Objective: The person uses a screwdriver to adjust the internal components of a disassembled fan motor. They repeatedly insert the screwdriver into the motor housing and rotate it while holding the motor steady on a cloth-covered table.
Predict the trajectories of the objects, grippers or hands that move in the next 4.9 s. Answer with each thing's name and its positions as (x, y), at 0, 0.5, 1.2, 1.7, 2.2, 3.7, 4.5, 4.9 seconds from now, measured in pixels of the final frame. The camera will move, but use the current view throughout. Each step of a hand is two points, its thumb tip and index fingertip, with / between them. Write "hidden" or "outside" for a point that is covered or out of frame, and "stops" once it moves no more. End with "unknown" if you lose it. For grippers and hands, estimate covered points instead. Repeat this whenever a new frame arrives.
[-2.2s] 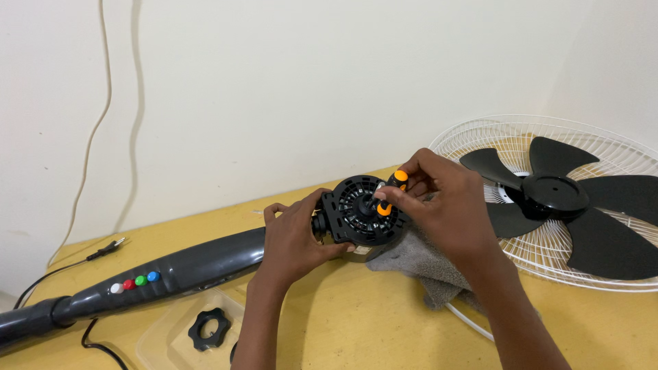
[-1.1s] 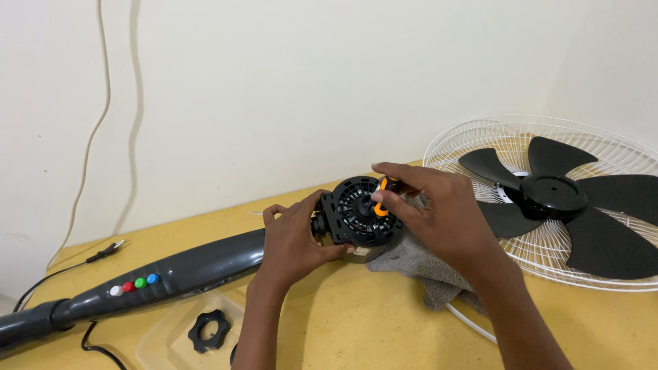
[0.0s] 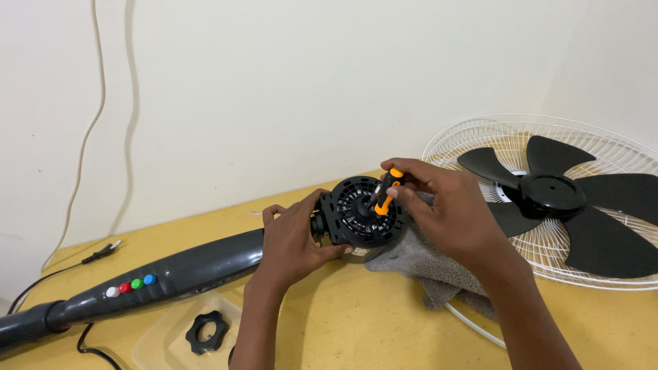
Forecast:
orange and black screwdriver: (389, 191) (390, 191) (392, 195) (391, 197) (388, 198) hidden hidden (241, 305)
black fan stand with motor: (218, 260) (218, 260) (219, 260) (219, 260) (219, 261) (212, 275) (218, 265) (220, 264)
left hand: (352, 257)/(322, 194) (349, 257)/(323, 195) (349, 256)/(324, 196) (349, 256)/(325, 195) (348, 259)/(327, 195) (343, 274)/(324, 214) (349, 252)/(326, 189) (341, 257)/(327, 190)
right hand: (394, 193)/(388, 167) (385, 192)/(396, 175) (386, 194)/(397, 182) (400, 199)/(383, 168) (386, 200)/(391, 179) (318, 350)/(317, 341) (302, 326)/(284, 318) (235, 339)/(229, 336)

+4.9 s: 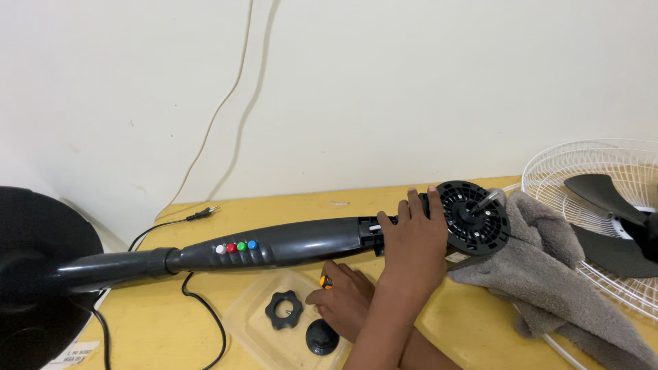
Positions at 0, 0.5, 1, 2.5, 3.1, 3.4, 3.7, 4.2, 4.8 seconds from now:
orange and black screwdriver: (325, 282) (271, 299) (273, 300) (474, 201) (478, 198) (495, 199) (512, 199) (494, 221) (532, 168)
left hand: (429, 256)/(427, 188) (433, 250)/(427, 186) (438, 253)/(429, 189) (433, 276)/(421, 218) (435, 273)/(431, 210) (448, 273)/(426, 209) (445, 271)/(429, 213) (437, 271)/(430, 213) (434, 268)/(427, 213)
right hand: (318, 312)/(312, 308) (290, 318)/(290, 318) (281, 326)/(286, 322) (452, 238)/(449, 226) (450, 232)/(457, 227) (446, 232)/(462, 217) (484, 191)/(481, 189) (466, 220)/(490, 230) (527, 171)/(534, 146)

